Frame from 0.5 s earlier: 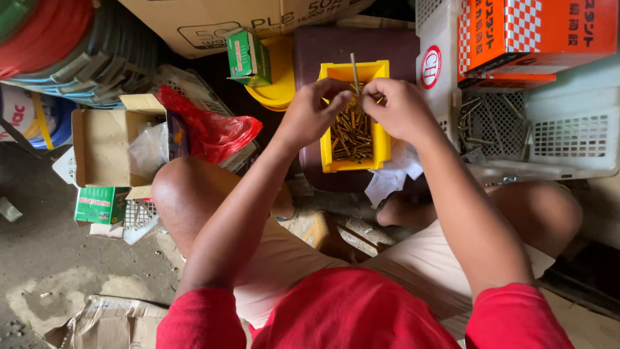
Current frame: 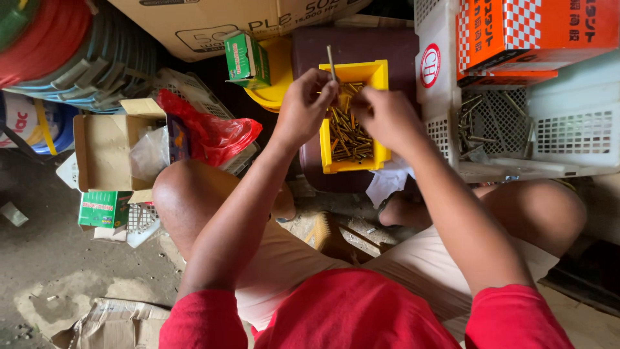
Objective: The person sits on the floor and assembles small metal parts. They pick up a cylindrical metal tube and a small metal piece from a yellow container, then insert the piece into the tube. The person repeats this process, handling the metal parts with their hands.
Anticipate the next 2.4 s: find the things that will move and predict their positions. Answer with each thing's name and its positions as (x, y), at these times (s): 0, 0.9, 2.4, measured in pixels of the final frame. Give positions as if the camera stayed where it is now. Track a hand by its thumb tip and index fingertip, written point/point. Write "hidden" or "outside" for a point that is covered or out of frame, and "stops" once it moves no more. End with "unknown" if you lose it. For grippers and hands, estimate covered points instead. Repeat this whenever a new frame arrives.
silver metal tube: (332, 66) (327, 59) (386, 116)
left hand: (335, 85)/(339, 83) (330, 79)/(331, 83) (360, 136)/(367, 132)
right hand: (359, 107)/(356, 104) (350, 132)/(353, 139) (402, 105)/(397, 98)

